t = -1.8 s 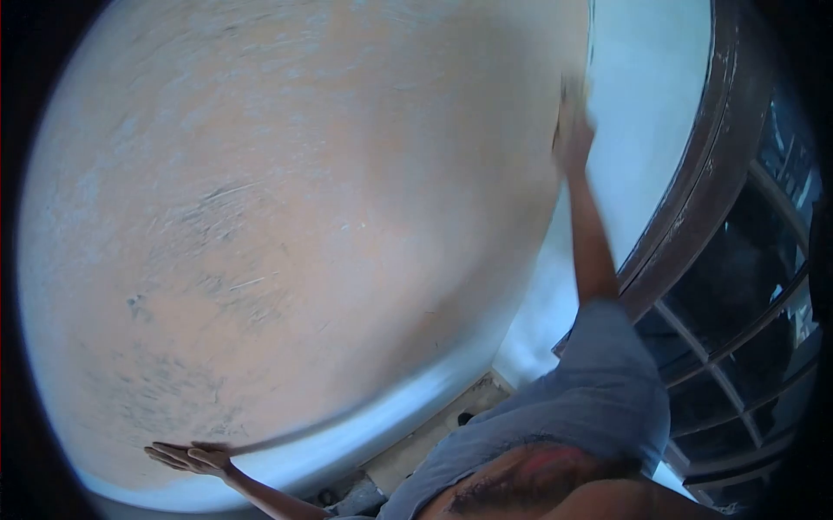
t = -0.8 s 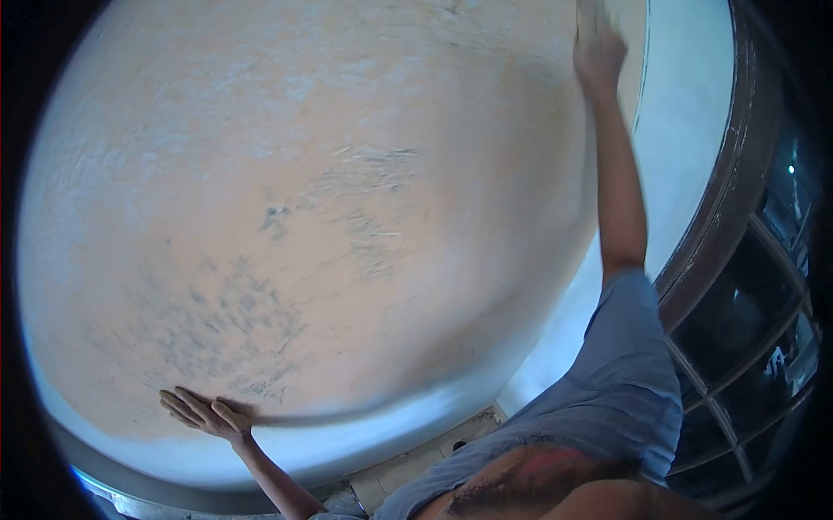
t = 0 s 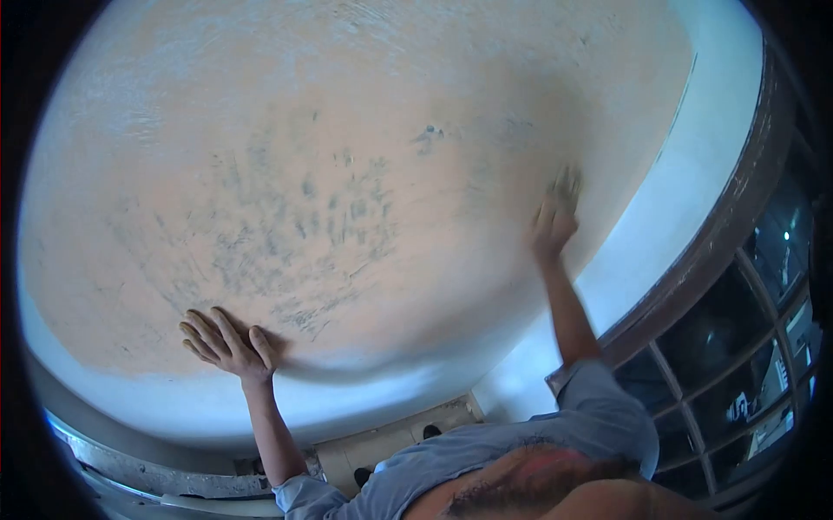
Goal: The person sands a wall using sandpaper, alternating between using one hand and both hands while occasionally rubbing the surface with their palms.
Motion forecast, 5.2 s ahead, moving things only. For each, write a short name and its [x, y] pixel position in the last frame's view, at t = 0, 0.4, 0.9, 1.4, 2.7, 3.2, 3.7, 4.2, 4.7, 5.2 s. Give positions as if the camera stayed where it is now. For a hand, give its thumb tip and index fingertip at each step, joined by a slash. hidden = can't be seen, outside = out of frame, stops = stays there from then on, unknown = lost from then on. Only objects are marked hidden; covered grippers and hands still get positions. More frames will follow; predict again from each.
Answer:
folded sandpaper: [566, 186] [578, 108] [598, 13] outside [393, 279] [370, 206] [336, 194] [295, 180] [247, 165] [278, 323]
left hand: [249, 328]/[209, 307] [251, 329]/[211, 306] [254, 330]/[218, 304] [257, 331]/[228, 304] stops
right hand: [558, 171]/[564, 146] [559, 110]/[571, 84] [579, 20]/[601, 19] outside/[585, 9] [383, 258]/[392, 222] [355, 228]/[352, 193] [316, 175]/[300, 129] [264, 83]/[261, 29] [257, 215]/[234, 184] [266, 325]/[254, 313]

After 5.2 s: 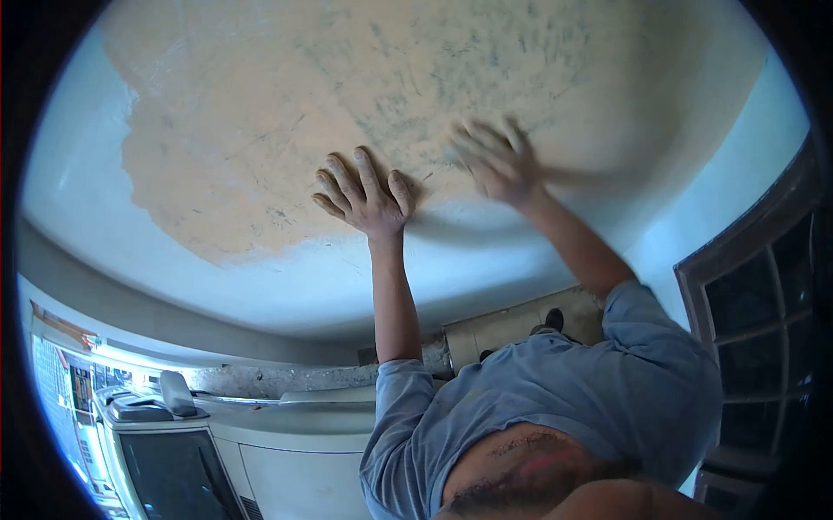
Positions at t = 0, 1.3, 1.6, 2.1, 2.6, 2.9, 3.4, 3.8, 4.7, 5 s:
folded sandpaper: [475, 147] [402, 187] [416, 139] [446, 50] [525, 167] [572, 116] [648, 34] [613, 136] [533, 42] [504, 41]
left hand: [393, 173]/[354, 150] [356, 186]/[319, 164] [356, 187]/[316, 166] unknown
right hand: [460, 151]/[449, 139] [389, 192]/[376, 182] [278, 37]/[252, 16] [459, 91]/[438, 81] [514, 170]/[503, 154] outside [630, 49]/[620, 34] [604, 133]/[608, 108] [519, 65]/[499, 43] [492, 73]/[478, 43]

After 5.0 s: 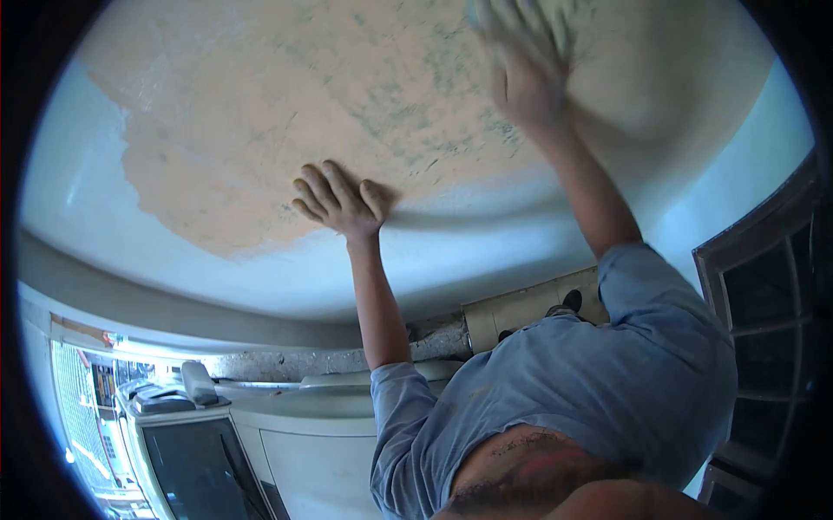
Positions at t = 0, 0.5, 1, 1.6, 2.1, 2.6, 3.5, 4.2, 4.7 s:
folded sandpaper: [505, 18] [369, 21] [453, 183] [402, 153] [495, 107] [587, 74] [613, 238] [619, 217] [648, 215]
left hand: [365, 182]/[321, 163] [364, 183]/[321, 163] [363, 181]/[322, 161] [364, 181]/[322, 161] [365, 181]/[322, 163] [362, 183]/[324, 163] [641, 119]/[645, 93] [720, 40]/[725, 23] unknown
right hand: [494, 53]/[477, 21] [370, 44]/[345, 14] [430, 198]/[419, 186] [386, 166]/[370, 151] outside [570, 77]/[556, 54] [616, 232]/[616, 238] [624, 220]/[623, 220] [653, 216]/[651, 217]

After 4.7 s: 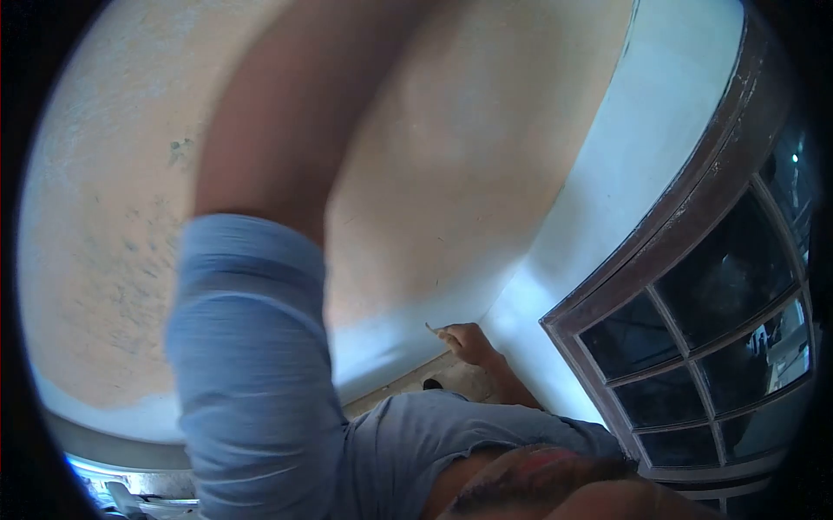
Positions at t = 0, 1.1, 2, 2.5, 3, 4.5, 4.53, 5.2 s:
folded sandpaper: [439, 333] [358, 381] [55, 326] [132, 373] [131, 396] [63, 376] [63, 374] [67, 337]
left hand: [599, 13]/outside [282, 388]/[317, 340] [63, 332]/[46, 325] [128, 375]/[114, 368] [129, 397]/[117, 389] [62, 375]/[52, 367] unknown
right hand: [442, 334]/[444, 334] [365, 356]/[350, 360] [328, 236]/[341, 182] [329, 244]/[340, 193] [327, 247]/[337, 198] [318, 255]/[327, 206] [319, 254]/[328, 206] [325, 248]/[339, 198]

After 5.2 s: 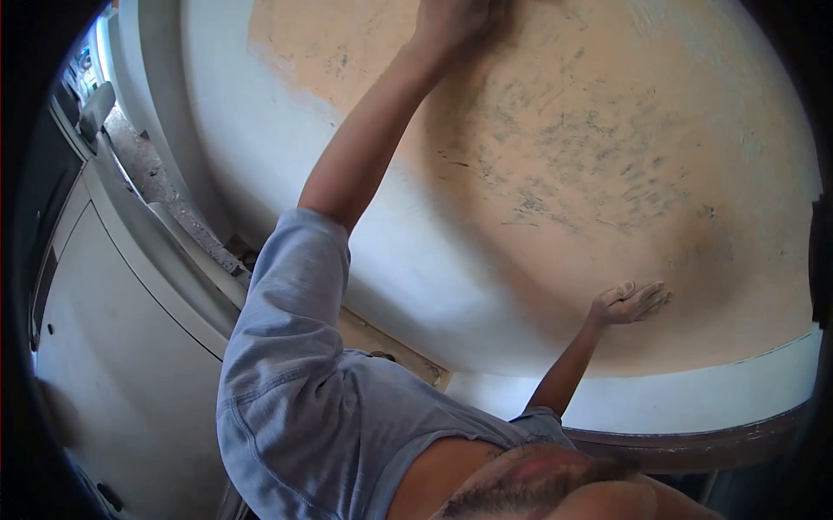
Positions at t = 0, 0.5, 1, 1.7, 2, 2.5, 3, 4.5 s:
folded sandpaper: outside [606, 62] [593, 202] [691, 148] [574, 266] [607, 243] [696, 234] [627, 243]
left hand: outside [577, 91]/[603, 58] [579, 201]/[604, 179] [675, 164]/[688, 145] [575, 260]/[582, 237] [606, 250]/[614, 228] [685, 251]/[694, 231] [623, 241]/[633, 223]
right hand: [633, 282]/[664, 280] [633, 283]/[663, 282] [632, 283]/[661, 281] [523, 351]/[530, 340] [587, 359]/[603, 356] [595, 348]/[614, 346] [594, 347]/[615, 348] [592, 354]/[607, 346]

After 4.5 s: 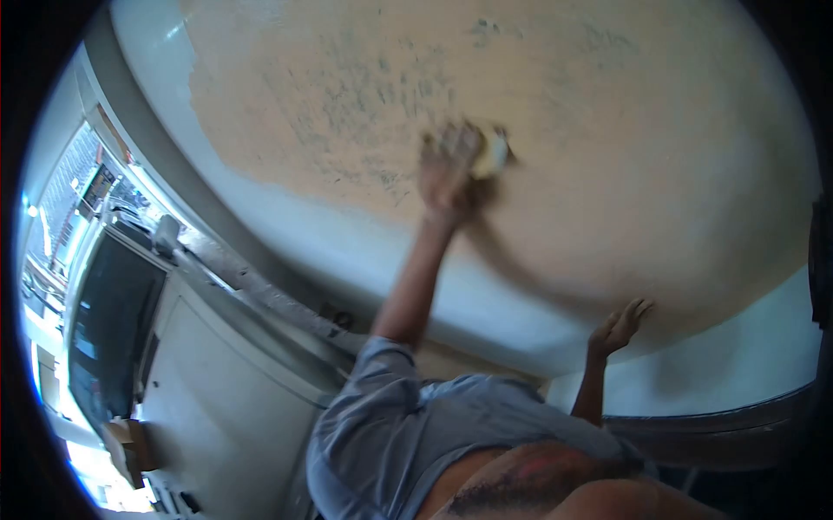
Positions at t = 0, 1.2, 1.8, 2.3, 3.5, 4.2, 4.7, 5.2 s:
folded sandpaper: [482, 149] [334, 160] [288, 158] [258, 163] [204, 139] [230, 118] [258, 98] [355, 186]
left hand: [473, 151]/[468, 125] [328, 162]/[322, 146] [283, 162]/[278, 148] [255, 163]/[249, 152] [211, 141]/[205, 134] [190, 80]/[188, 67] [265, 110]/[251, 95] [355, 191]/[350, 176]
right hand: [618, 313]/[640, 297] [572, 271]/[614, 261] [560, 267]/[606, 261] [507, 260]/[542, 270] [552, 238]/[605, 247] [530, 210]/[583, 206] [548, 229]/[599, 224] [569, 264]/[615, 260]

